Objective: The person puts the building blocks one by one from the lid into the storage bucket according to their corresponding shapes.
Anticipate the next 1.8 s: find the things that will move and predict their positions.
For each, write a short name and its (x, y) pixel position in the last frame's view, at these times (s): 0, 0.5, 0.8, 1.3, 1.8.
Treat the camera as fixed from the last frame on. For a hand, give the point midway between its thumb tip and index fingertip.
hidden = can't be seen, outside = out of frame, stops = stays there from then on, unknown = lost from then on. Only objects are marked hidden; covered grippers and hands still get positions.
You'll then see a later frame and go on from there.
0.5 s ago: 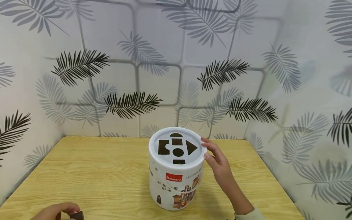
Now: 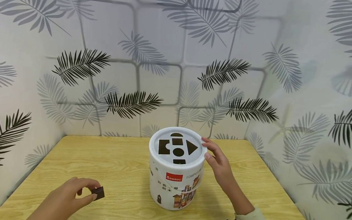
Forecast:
dark brown block: (98, 193) (121, 170) (141, 157) (174, 153) (180, 159)
left hand: (106, 186) (126, 164) (145, 153) (174, 149) (180, 154)

